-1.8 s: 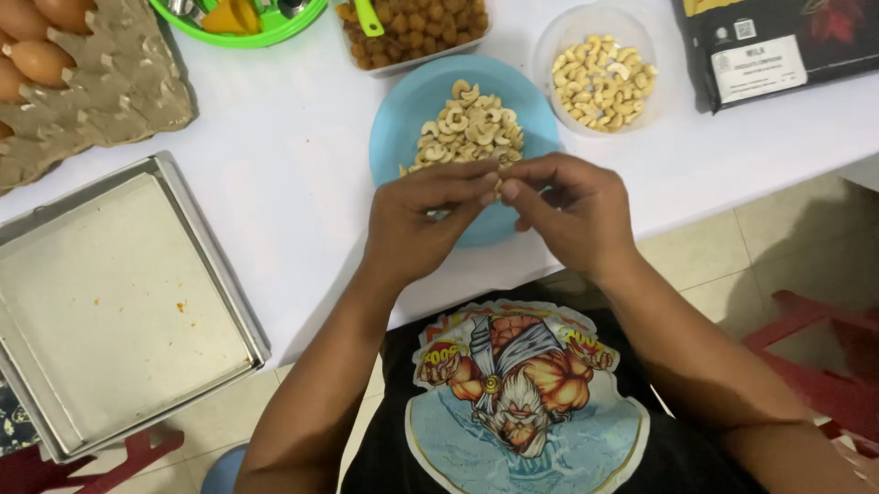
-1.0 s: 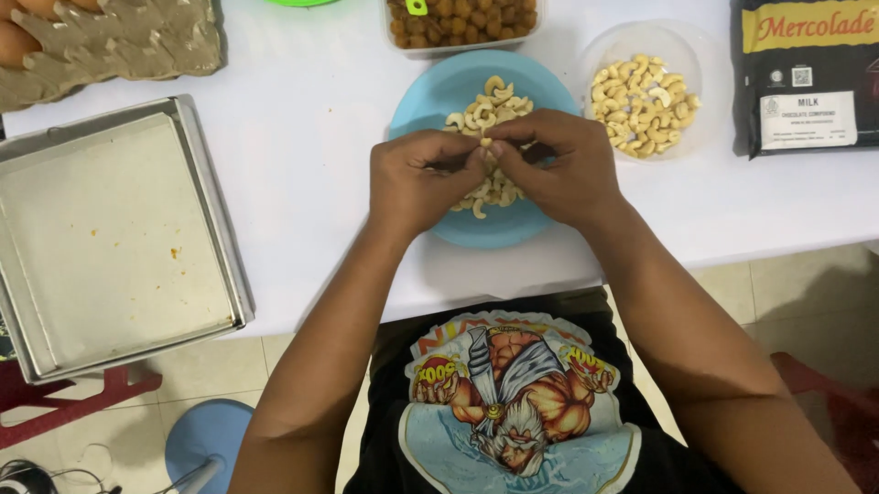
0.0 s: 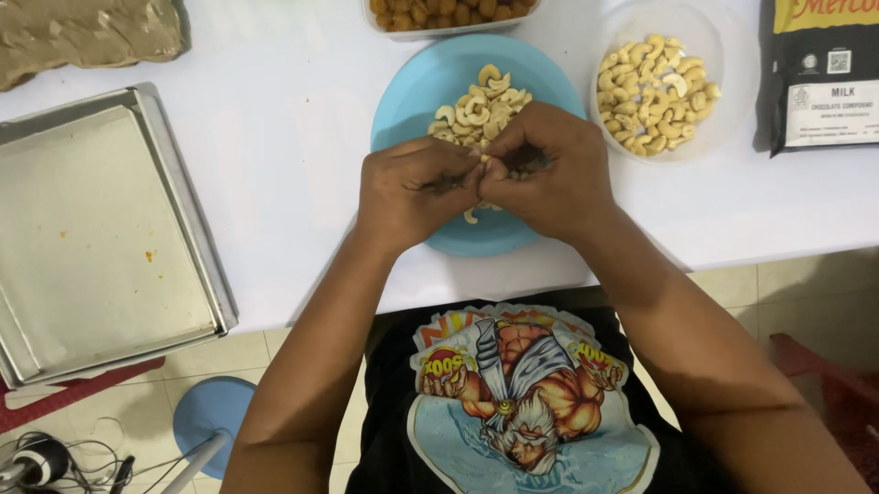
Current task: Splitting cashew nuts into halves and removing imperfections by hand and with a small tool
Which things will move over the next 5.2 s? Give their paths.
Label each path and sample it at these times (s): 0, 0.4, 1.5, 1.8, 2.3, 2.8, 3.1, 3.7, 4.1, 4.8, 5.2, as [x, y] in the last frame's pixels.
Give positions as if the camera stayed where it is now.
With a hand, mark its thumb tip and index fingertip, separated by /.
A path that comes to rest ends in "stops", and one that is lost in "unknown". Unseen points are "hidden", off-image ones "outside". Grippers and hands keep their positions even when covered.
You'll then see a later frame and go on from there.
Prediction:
cashew nut: [485, 158] [486, 132] [492, 137] [490, 125] [495, 133] [498, 121] [500, 120] [496, 112] [501, 110] [499, 121] [487, 122]
left hand: [486, 165]/[477, 167] [477, 152]/[475, 127] [485, 153]/[483, 143] [482, 140]/[481, 134] [486, 149]/[487, 144] [489, 137]/[490, 131] [490, 135]/[488, 130] [485, 123]/[489, 122] [492, 117]/[496, 124] [492, 130]/[493, 137] [483, 136]/[482, 133]
right hand: [485, 160]/[493, 156] [492, 129]/[493, 132] [502, 143]/[500, 137] [496, 132]/[501, 130] [506, 144]/[506, 139] [503, 127]/[511, 132] [507, 126]/[510, 129] [504, 120]/[503, 117] [507, 118]/[509, 121] [510, 135]/[513, 135] [496, 129]/[501, 129]

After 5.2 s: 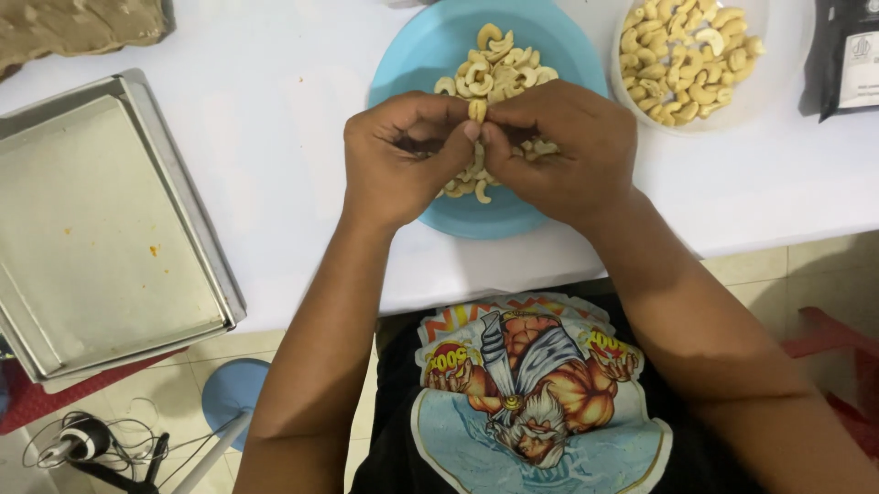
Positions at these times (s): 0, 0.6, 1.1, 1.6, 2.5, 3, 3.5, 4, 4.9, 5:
cashew nut: [477, 110] [468, 127] [475, 132] [478, 123] [482, 118] [475, 131] [482, 127] [447, 123] hidden hidden
left hand: [473, 126]/[471, 123] [467, 138]/[463, 129] [471, 145]/[462, 155] [468, 139]/[469, 139] [481, 132]/[480, 124] [483, 147]/[485, 122] [472, 138]/[471, 117] [451, 136]/[461, 109] [501, 191]/[482, 183] [494, 188]/[482, 189]
right hand: [488, 120]/[494, 120] [479, 134]/[469, 123] [483, 136]/[482, 132] [493, 125]/[488, 115] [500, 123]/[486, 100] [492, 129]/[477, 112] [490, 132]/[491, 115] [513, 134]/[518, 125] [514, 174]/[516, 157] [510, 179]/[510, 158]

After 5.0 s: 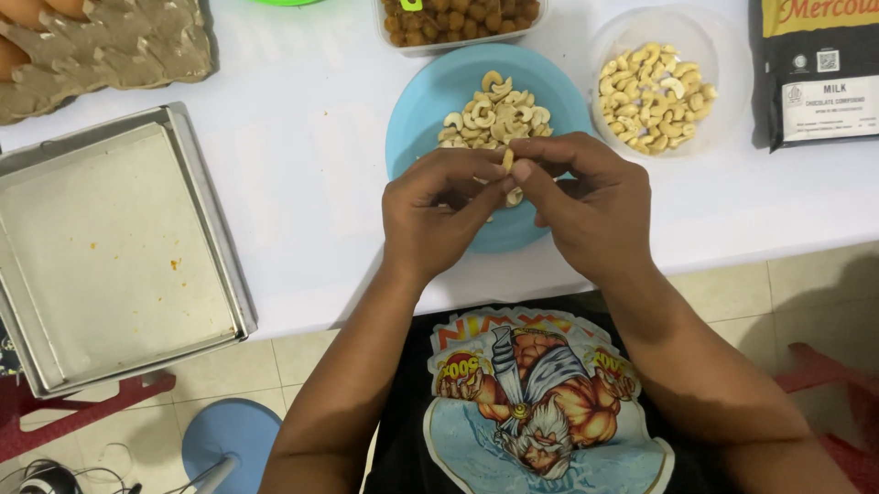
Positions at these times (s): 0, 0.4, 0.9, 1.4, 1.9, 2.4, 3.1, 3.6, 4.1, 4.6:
cashew nut: [508, 161] [509, 162] [512, 163] [531, 151] [535, 153] [519, 146] [524, 148] [522, 148] [520, 147] [508, 164]
left hand: [508, 177]/[498, 172] [509, 168]/[502, 156] [508, 172]/[512, 158] [519, 166]/[521, 159] [530, 172]/[527, 156] [518, 164]/[517, 152] [520, 160]/[520, 154] [522, 157]/[521, 152] [512, 155]/[518, 149] [499, 168]/[510, 172]
right hand: [520, 166]/[520, 150] [521, 169]/[521, 155] [520, 167]/[524, 159] [533, 153]/[539, 150] [542, 157]/[543, 153] [529, 153]/[526, 147] [526, 153]/[529, 153] [528, 153]/[529, 151] [524, 156]/[524, 150] [547, 149]/[547, 153]

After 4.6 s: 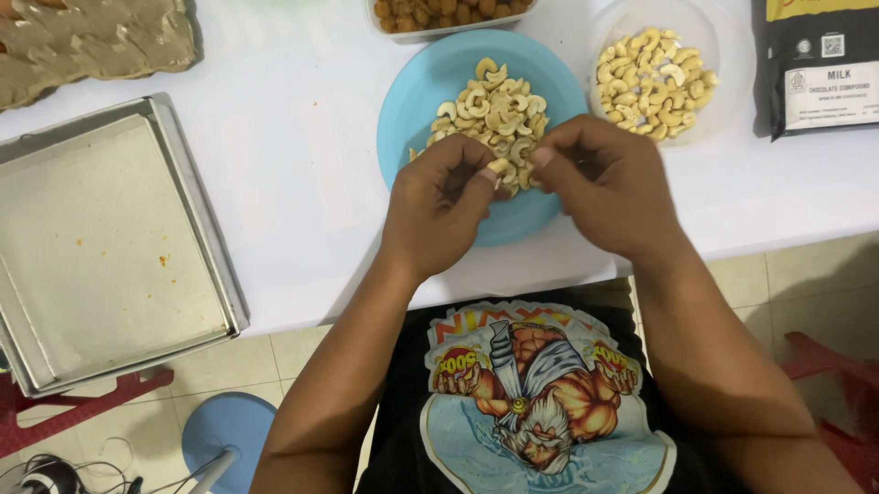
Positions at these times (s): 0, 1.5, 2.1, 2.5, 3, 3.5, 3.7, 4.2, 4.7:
cashew nut: hidden [523, 160] [522, 166] [514, 162] [509, 159] [508, 157] [510, 168] [507, 173] [702, 59]
left hand: [488, 170]/[499, 174] [516, 173]/[531, 156] [517, 177]/[531, 167] [506, 166]/[516, 173] [503, 161]/[513, 164] [517, 162]/[515, 159] [509, 170]/[503, 162] [496, 171]/[501, 164] [462, 129]/[470, 116]
right hand: [537, 151]/[537, 154] [536, 153]/[534, 154] [523, 164]/[534, 174] [515, 160]/[525, 173] [520, 155]/[520, 159] [511, 158]/[507, 148] [510, 167]/[506, 160] [515, 171]/[511, 165] [712, 64]/[707, 48]

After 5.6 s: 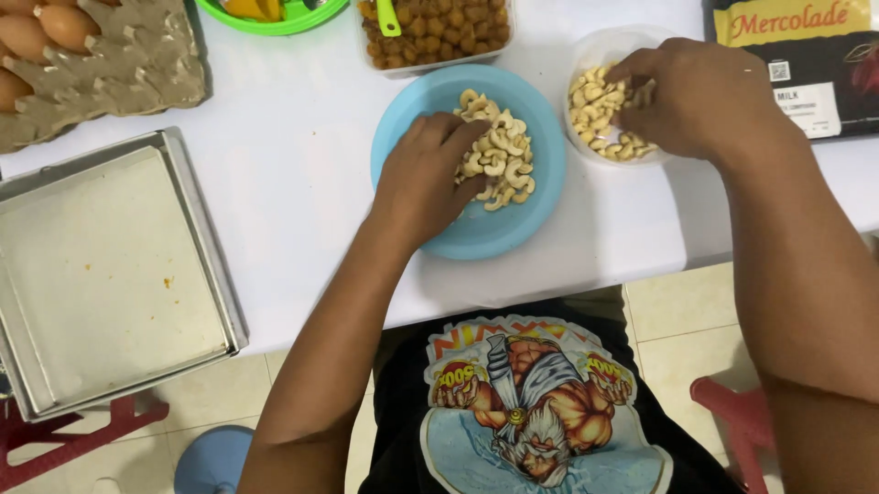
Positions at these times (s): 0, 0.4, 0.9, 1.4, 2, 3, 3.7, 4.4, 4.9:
cashew nut: hidden hidden hidden [624, 132] [593, 141] [504, 161] [498, 182] [505, 191] [517, 198]
left hand: [482, 183]/[485, 123] [450, 162]/[486, 131] [520, 194]/[523, 124] [507, 164]/[505, 131] [482, 154]/[509, 127] [499, 175]/[498, 168] [493, 194]/[495, 183] [498, 190]/[493, 202] [509, 192]/[504, 212]
right hand: [618, 123]/[617, 77] [659, 85]/[649, 59] [637, 136]/[639, 123] [632, 134]/[625, 125] [587, 154]/[609, 135] [518, 174]/[515, 167] [520, 187]/[510, 179] [522, 193]/[519, 185] [530, 206]/[519, 180]

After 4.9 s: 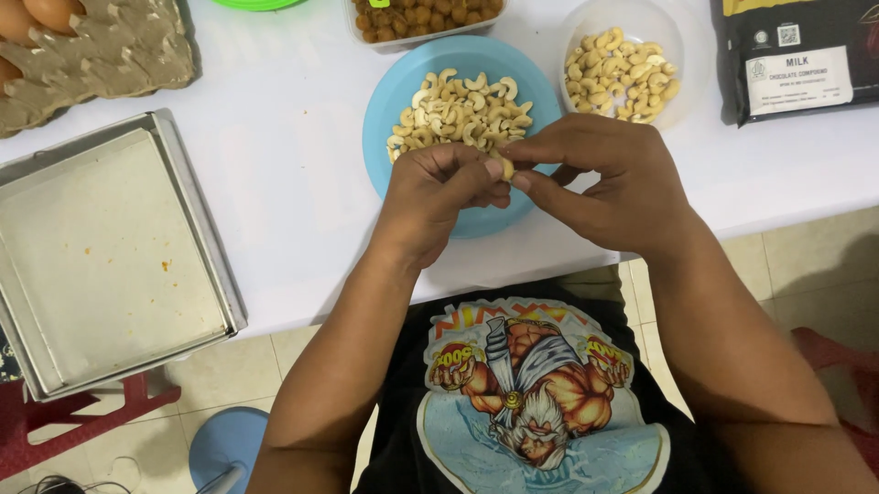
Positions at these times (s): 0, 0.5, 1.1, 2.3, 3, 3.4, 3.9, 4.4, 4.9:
cashew nut: [505, 169] [512, 157] [509, 165] [538, 165] [500, 156] [500, 163] [503, 166] [498, 158] [507, 163]
left hand: [497, 164]/[493, 185] [512, 173]/[506, 175] [505, 175]/[503, 167] [532, 181]/[534, 174] [491, 167]/[481, 176] [497, 166]/[490, 168] [501, 174]/[493, 169] [495, 169]/[494, 162] [503, 177]/[498, 172]
right hand: [518, 176]/[505, 149] [515, 170]/[523, 147] [518, 174]/[516, 155] [547, 164]/[543, 160] [507, 160]/[505, 152] [503, 172]/[507, 161] [509, 172]/[509, 163] [511, 161]/[505, 149] [517, 172]/[513, 158]

